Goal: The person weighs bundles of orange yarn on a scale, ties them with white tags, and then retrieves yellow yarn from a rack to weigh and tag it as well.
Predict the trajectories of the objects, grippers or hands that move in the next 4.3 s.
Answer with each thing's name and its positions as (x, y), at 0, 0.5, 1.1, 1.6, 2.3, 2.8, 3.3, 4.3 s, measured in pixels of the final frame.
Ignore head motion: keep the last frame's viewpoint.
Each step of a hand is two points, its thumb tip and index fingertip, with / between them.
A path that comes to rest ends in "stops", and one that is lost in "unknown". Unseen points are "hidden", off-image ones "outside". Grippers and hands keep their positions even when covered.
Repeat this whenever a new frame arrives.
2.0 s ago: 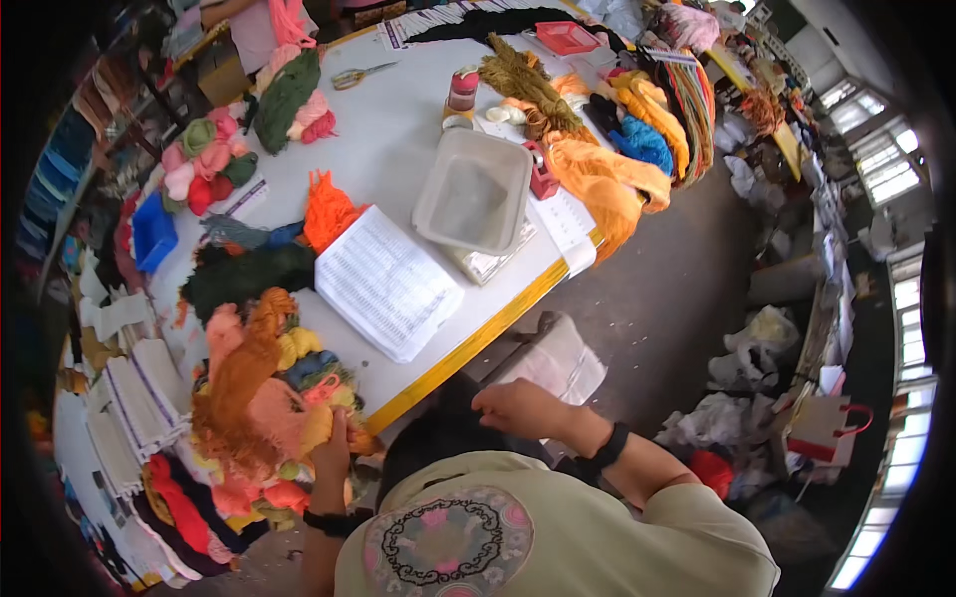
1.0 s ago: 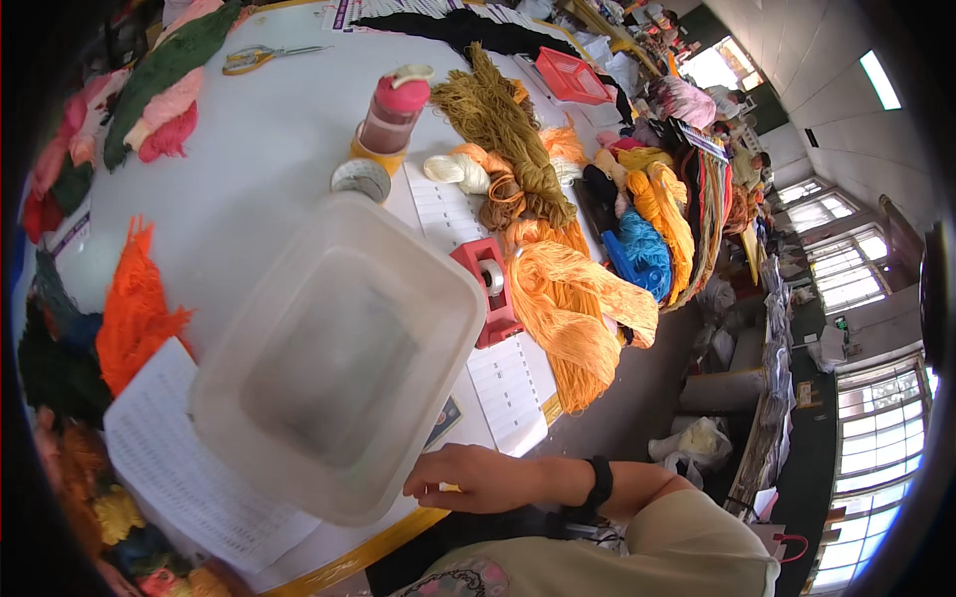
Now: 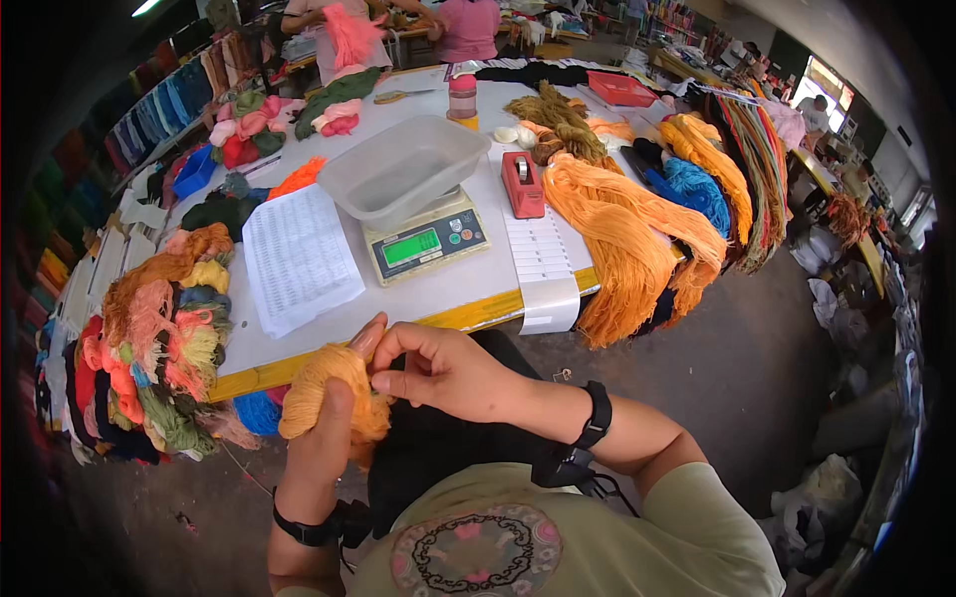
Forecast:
light orange yarn skein: (332, 396) (343, 314) (365, 334) (278, 375) (225, 472) (216, 407) (278, 356) (346, 332)
thin light orange yarn bundle: hidden hidden hidden (489, 329) (601, 399) (545, 249) (348, 54) (384, 166)
left hand: (337, 374)/(375, 333) (354, 304)/(379, 271) (407, 336)/(396, 302) (199, 369)/(218, 358) (106, 451)/(112, 447) (218, 343)/(231, 336) (297, 324)/(304, 331) (381, 317)/(392, 287)
right hand: (380, 388)/(382, 377) (368, 322)/(367, 308) (398, 335)/(398, 329) (554, 299)/(550, 312) (705, 340)/(708, 345) (733, 42)/(672, 12) outside (385, 333)/(380, 323)

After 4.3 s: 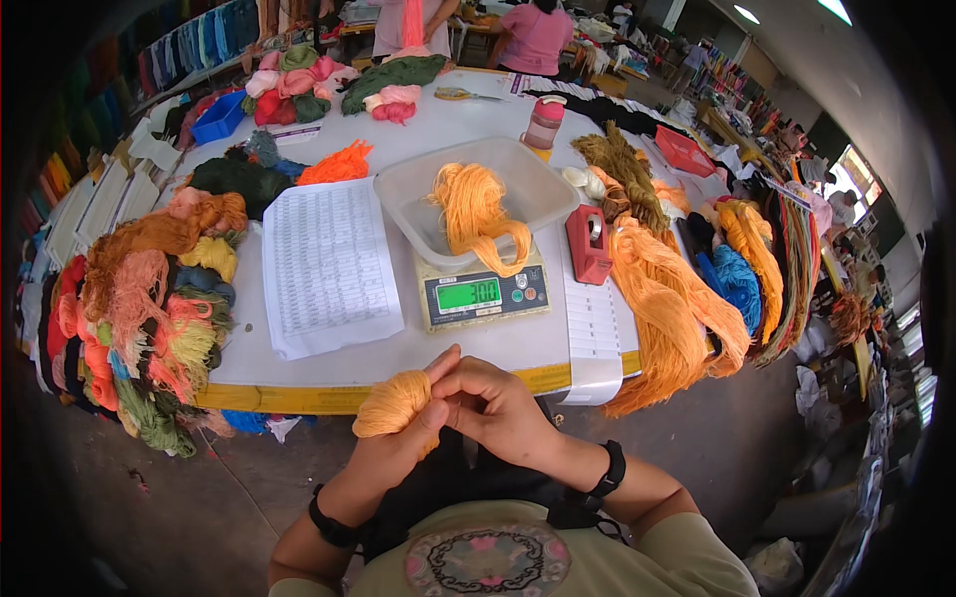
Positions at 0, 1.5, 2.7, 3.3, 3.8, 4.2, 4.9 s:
light orange yarn skein: (394, 406) (499, 437) (523, 408) (519, 408) (517, 404) (474, 400) (437, 432)
thin light orange yarn bundle: (478, 212) (406, 436) (548, 464) (548, 464) (548, 464) (547, 454) (532, 443)
small white label tag: hidden hidden hidden hidden (604, 333) (530, 412) (523, 411)
left hand: (445, 402)/(454, 359) (551, 476)/(579, 428) (557, 418)/(573, 379) (551, 418)/(572, 379) (557, 416)/(567, 378) (535, 426)/(540, 360) (506, 418)/(520, 389)
right hand: (437, 410)/(433, 397) (549, 471)/(559, 461) (587, 363)/(590, 351) (580, 358)/(583, 349) (591, 342)/(595, 337) (540, 421)/(549, 387) (519, 409)/(516, 361)

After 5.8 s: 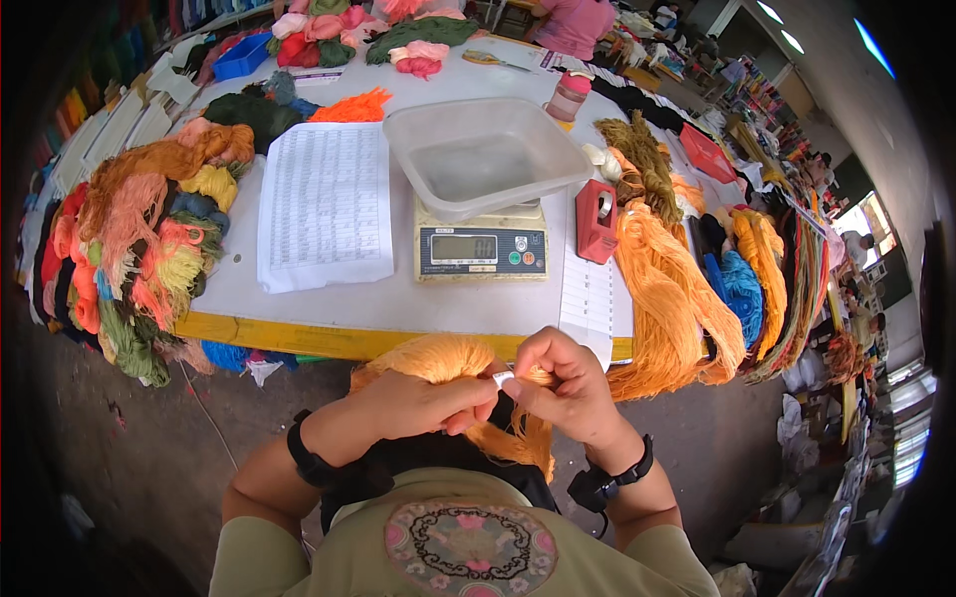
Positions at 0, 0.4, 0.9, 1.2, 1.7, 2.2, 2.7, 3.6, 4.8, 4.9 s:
light orange yarn skein: (430, 360) (425, 363) (162, 364) (206, 344) (312, 292) (372, 284) (221, 349) (253, 321) (260, 317) (260, 315)
thin light orange yarn bundle: (515, 418) (512, 386) (406, 449) (452, 450) stops
thin light orange yarn bundle: hidden hidden hidden hidden hidden hidden (561, 389) (578, 125) (481, 169) (481, 169)
small white label tag: (503, 379) (501, 384) (393, 448) (445, 448) stops
left hand: (503, 380)/(497, 398) (499, 384)/(499, 379) (158, 338)/(185, 331) (175, 410)/(294, 216) (349, 340)/(377, 236) (409, 316)/(438, 257) (62, 266)/(64, 262) (292, 276)/(297, 280) (297, 287)/(300, 288) (298, 286)/(300, 287)
right hand: (509, 392)/(514, 373) (507, 396)/(515, 352) (602, 469)/(601, 472) (487, 423)/(476, 389) (379, 326)/(389, 314) (442, 311)/(438, 319) (679, 375)/(675, 393) unknown

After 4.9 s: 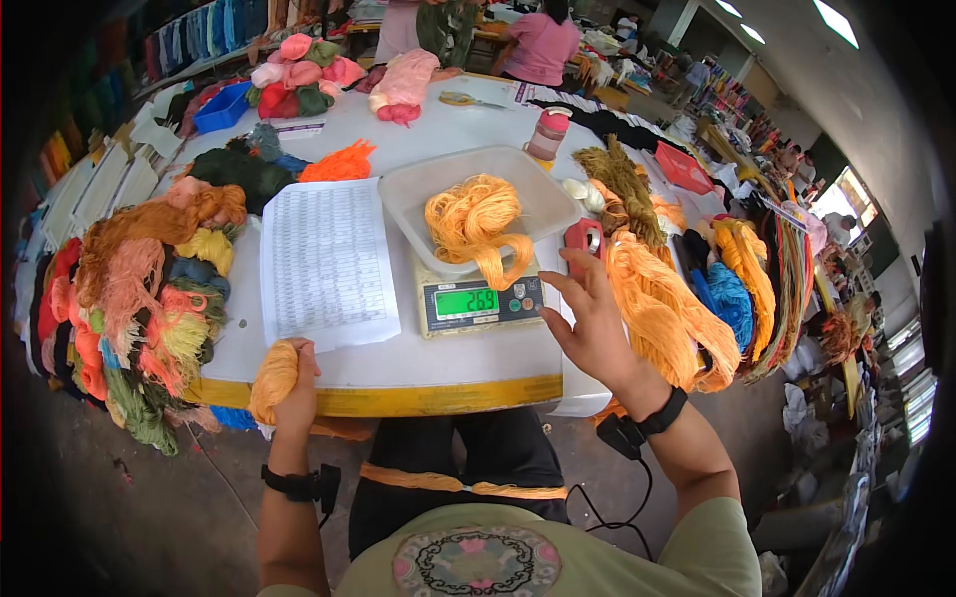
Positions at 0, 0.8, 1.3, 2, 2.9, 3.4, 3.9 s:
light orange yarn skein: (273, 379) (274, 391) (442, 413) (369, 398) (448, 410) (504, 410) (509, 412)
thin light orange yarn bundle: (476, 224) (672, 278) (538, 399) (553, 429) (564, 424) (572, 428) (572, 428)
left hand: (308, 348)/(310, 349) (314, 370)/(328, 361) (477, 396)/(513, 358) (361, 361)/(379, 369) (511, 422)/(524, 392) (547, 426)/(562, 396) (544, 423)/(562, 395)
right hand: (549, 314)/(547, 277) (820, 340)/(809, 334) (484, 415)/(484, 404) (559, 415)/(542, 416) (574, 398)/(571, 388) (600, 371)/(602, 358) (601, 363)/(602, 360)

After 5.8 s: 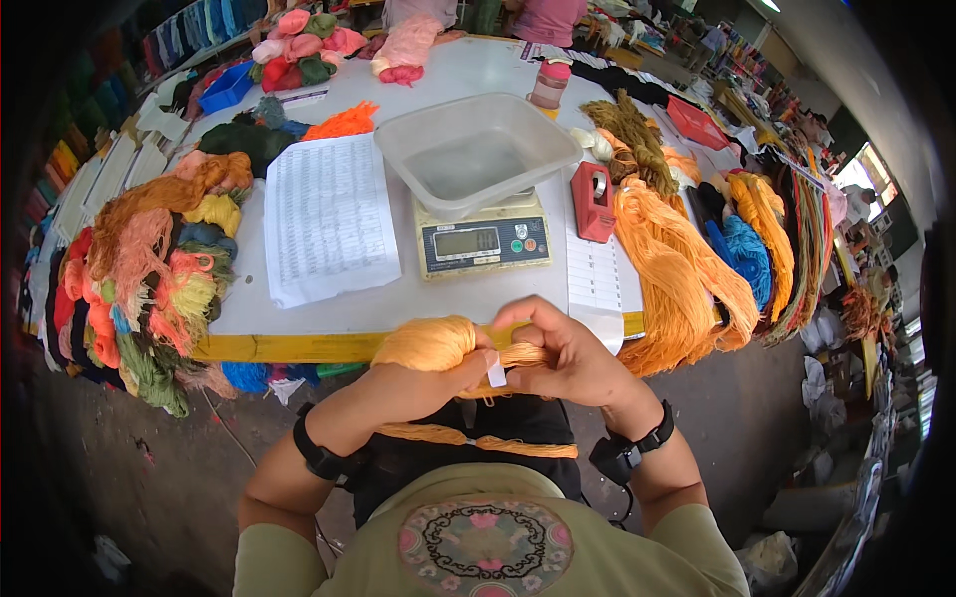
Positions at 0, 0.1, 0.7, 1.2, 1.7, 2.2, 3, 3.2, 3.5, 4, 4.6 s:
light orange yarn skein: (426, 343) (433, 334) (436, 338) (220, 365) (250, 362) (287, 332) (285, 321) (285, 321) (283, 325) (400, 350) (370, 408)
thin light orange yarn bundle: (475, 442) (475, 442) (475, 442) (475, 442) (441, 437) (435, 421) (773, 279) (662, 229) (644, 232) hidden hidden
thin light orange yarn bundle: (518, 358) (521, 359) (529, 340) (480, 408) (429, 433) (425, 425) (769, 290) (668, 236) (649, 237) hidden hidden
small white label tag: (494, 370) (497, 376) (513, 339) (448, 409) hidden hidden hidden hidden hidden hidden hidden
left hand: (494, 352)/(488, 358) (497, 355)/(488, 378) (503, 336)/(506, 333) (228, 355)/(250, 357) (273, 329)/(294, 333) (313, 303)/(332, 311) (316, 293)/(325, 303) (311, 299)/(319, 306) (310, 304)/(319, 312) (397, 314)/(454, 406) (430, 458)/(463, 389)
right hand: (506, 379)/(491, 344) (508, 378)/(503, 359) (514, 345)/(522, 314) (645, 396)/(648, 409) (469, 448)/(470, 434) (477, 434)/(480, 423) (794, 160)/(790, 165) (652, 183)/(655, 191) (633, 192)/(642, 206) (398, 375)/(355, 304) (383, 363)/(370, 351)

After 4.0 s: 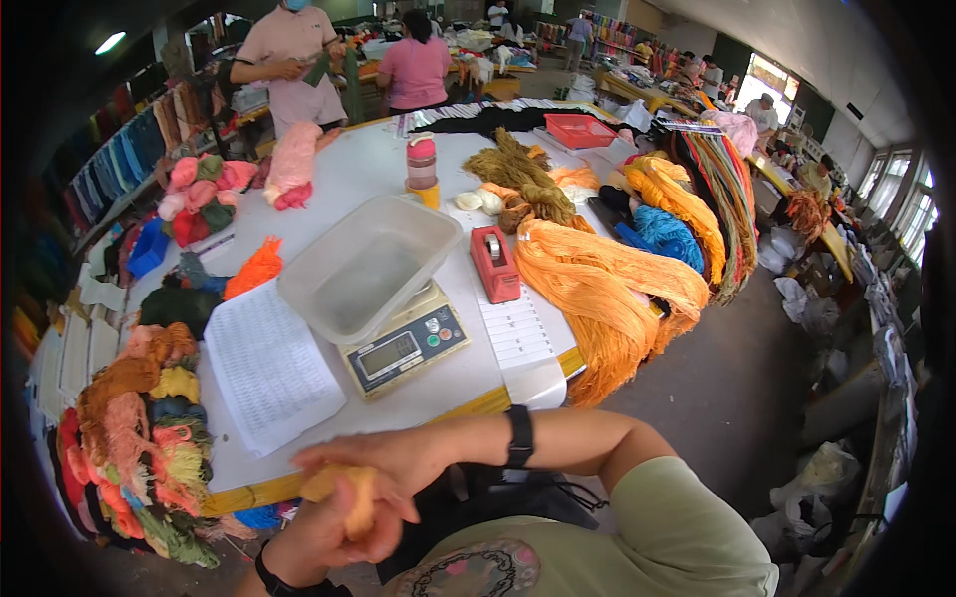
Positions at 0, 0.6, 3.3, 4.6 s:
light orange yarn skein: (347, 493) (345, 539) (578, 74) (525, 183)
left hand: (332, 470)/(411, 516) (408, 560)/(417, 498) (380, 445)/(376, 442) (164, 359)/(159, 350)
right hand: (365, 501)/(307, 460) (352, 492)/(339, 486) (550, 63)/(552, 56) (566, 163)/(557, 141)

